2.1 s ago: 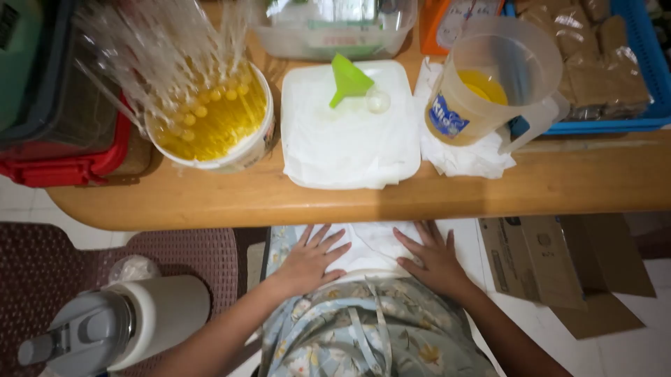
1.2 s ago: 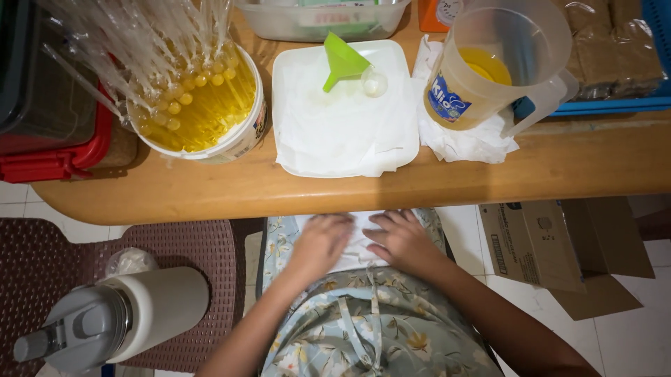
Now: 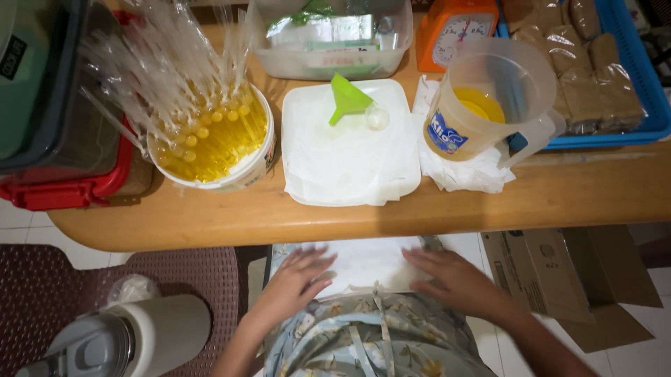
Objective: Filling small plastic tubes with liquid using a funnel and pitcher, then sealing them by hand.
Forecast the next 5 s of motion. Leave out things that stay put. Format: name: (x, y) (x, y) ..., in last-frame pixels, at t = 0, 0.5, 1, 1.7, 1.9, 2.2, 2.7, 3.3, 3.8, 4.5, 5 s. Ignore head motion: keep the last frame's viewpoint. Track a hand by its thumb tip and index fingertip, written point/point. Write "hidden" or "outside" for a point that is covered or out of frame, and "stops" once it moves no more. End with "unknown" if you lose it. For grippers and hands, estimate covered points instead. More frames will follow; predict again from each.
clear plastic tube bag: hidden hidden hidden (356, 189) (340, 186) (338, 187) (349, 188) (365, 204) (338, 205) (363, 191) (370, 245)
left hand: (331, 282)/(338, 259) (337, 178)/(352, 162) (323, 184)/(338, 172) (317, 162)/(327, 135) (309, 161)/(331, 170) (278, 160)/(294, 153) (285, 184)/(282, 164) (371, 196)/(370, 171) (308, 163)/(313, 162) (309, 214)/(309, 209) (367, 219)/(359, 170)
right hand: (410, 284)/(402, 253) (341, 22)/(327, 19) (337, 28)/(338, 31) (339, 175)/(337, 176) (354, 198)/(357, 202) (380, 214)/(377, 205) (435, 166)/(429, 173) (371, 207)/(366, 207) (364, 221)/(359, 222) (446, 163)/(457, 170) (364, 208)/(357, 208)

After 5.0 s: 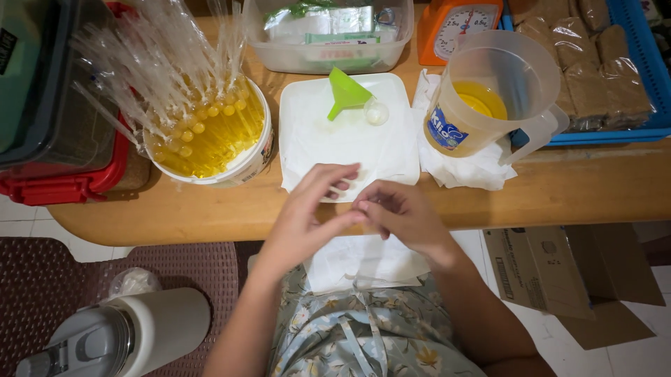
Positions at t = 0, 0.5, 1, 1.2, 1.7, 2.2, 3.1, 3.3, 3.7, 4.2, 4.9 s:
green plastic funnel: (347, 92) (347, 92) (347, 92) (347, 92) (347, 92) (347, 92) (347, 92) (347, 92) (344, 89) (348, 69) (375, 123)
clear plastic tube bag: (369, 243) (365, 215) (357, 207) (358, 207) (351, 205) (351, 215) (328, 225) (326, 226) (330, 227) (329, 227) (336, 224)
left hand: (366, 218)/(358, 168) (359, 199)/(361, 188) (342, 180)/(345, 204) (358, 196)/(353, 170) (355, 185)/(351, 186) (359, 183)/(364, 184) (335, 168)/(341, 170) (334, 172)/(341, 173) (344, 176)/(352, 174) (339, 178)/(348, 173) (346, 185)/(354, 176)
right hand: (364, 205)/(357, 206) (363, 203)/(359, 217) (365, 199)/(359, 211) (365, 198)/(360, 209) (359, 203)/(356, 210) (361, 196)/(357, 200) (374, 101)/(374, 92) (377, 90)/(375, 78) (369, 91)/(367, 88) (378, 83)/(374, 81) (421, 136)/(411, 141)

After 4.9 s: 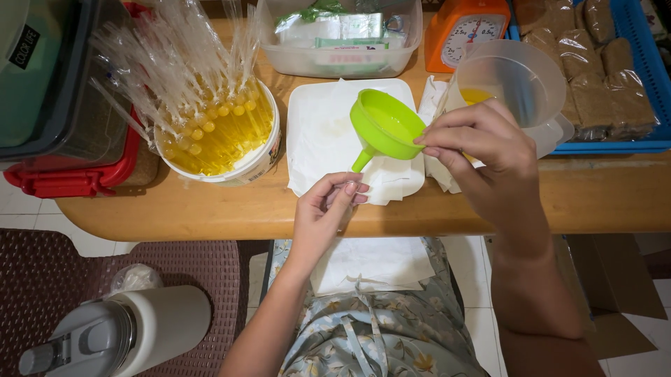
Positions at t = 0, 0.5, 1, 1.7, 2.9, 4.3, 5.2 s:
green plastic funnel: (386, 127) (380, 133) (370, 158) (346, 164) (349, 168) stops
small clear measuring cup: (380, 116) (380, 116) (380, 116) (380, 116) (390, 101) (357, 169) (353, 168)
clear plastic tube bag: (342, 226) (344, 227) (359, 221) (351, 218) (356, 219) stops
left hand: (353, 188)/(361, 179) (354, 190)/(359, 182) (367, 197)/(378, 186) (350, 193)/(353, 187) (344, 189)/(347, 193) (351, 190)/(356, 193) (349, 190)/(349, 197)
right hand: (430, 141)/(420, 145) (424, 147)/(414, 149) (411, 162)/(401, 163) (418, 137)/(401, 132) (379, 108)/(387, 81) (396, 153)/(393, 114) (539, 126)/(558, 109)

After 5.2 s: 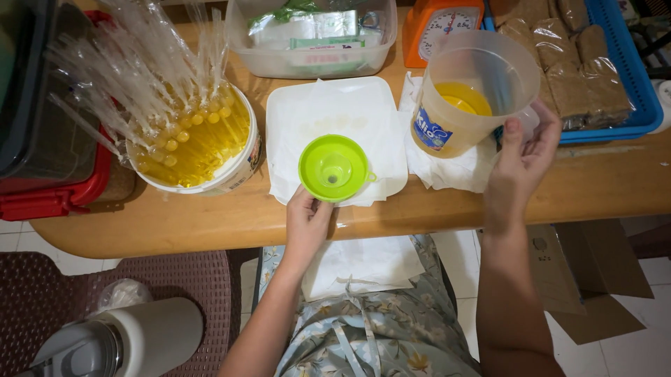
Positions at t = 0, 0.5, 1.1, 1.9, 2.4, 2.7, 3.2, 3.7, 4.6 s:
translucent pitcher with blue label: (475, 94) (504, 69) (443, 133) (436, 140) stops
left hand: (331, 193)/(332, 200) (331, 189)/(336, 192) (331, 190)/(339, 190) (334, 194)/(343, 196) stops
right hand: (514, 119)/(532, 101) (597, 82)/(619, 44) (530, 123)/(531, 78) (511, 125)/(518, 76) (500, 118)/(502, 71) (493, 116)/(493, 69) (495, 115)/(495, 66) (493, 115)/(495, 64) (499, 119)/(497, 67)

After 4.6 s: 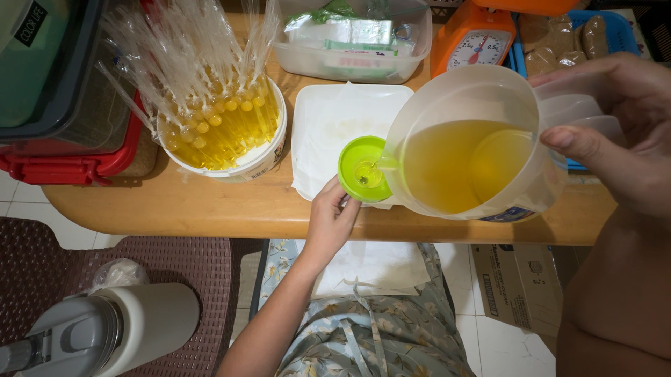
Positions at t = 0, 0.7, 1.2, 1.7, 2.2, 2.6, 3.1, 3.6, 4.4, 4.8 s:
translucent pitcher with blue label: (471, 145) (470, 143) (469, 143) (470, 140) (489, 146) (506, 151) (522, 110) (501, 110) (520, 108) (520, 108)
left hand: (358, 192)/(368, 192) (356, 193)/(368, 193) (356, 192)/(368, 192) (357, 193)/(369, 193) (361, 193)/(367, 204) (361, 193)/(359, 208) (358, 192)/(359, 203) (358, 193)/(362, 199) (361, 194)/(365, 203) (362, 198)/(361, 210)
right hand: (543, 133)/(545, 84) (546, 130)/(548, 80) (545, 129)/(547, 81) (563, 127)/(561, 79) (586, 137)/(574, 94) (603, 144)/(595, 102) (589, 129)/(605, 109) (551, 134)/(560, 125) (495, 158)/(511, 140) (394, 184)/(375, 156)

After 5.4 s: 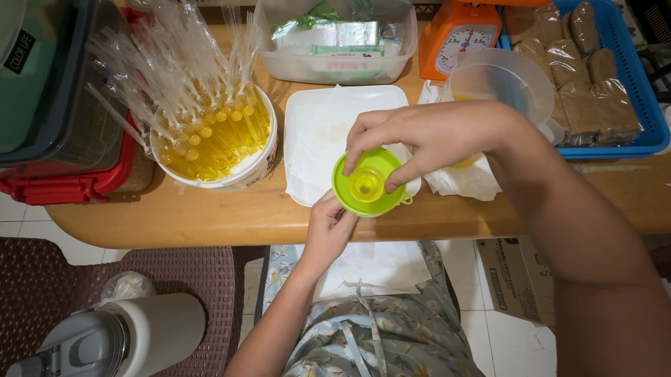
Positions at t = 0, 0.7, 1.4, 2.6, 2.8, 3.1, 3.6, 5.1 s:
green plastic funnel: (369, 182) (368, 180) (354, 129) (352, 120) stops
small clear measuring cup: (366, 184) (366, 180) (363, 110) (362, 90) (363, 89) (362, 88) (361, 90) hidden
left hand: (360, 202)/(360, 214) (360, 200)/(362, 208) (351, 154)/(356, 153) (347, 146)/(352, 149) (347, 147)/(351, 150) (349, 147)/(355, 144) (348, 147)/(354, 144) (347, 143)/(354, 136)
right hand: (389, 183)/(349, 176) (384, 182)/(355, 172) (380, 122)/(356, 94) (379, 108)/(354, 74) (379, 107)/(352, 73) (377, 107)/(350, 73) (374, 104)/(345, 74) (359, 79)/(336, 75)

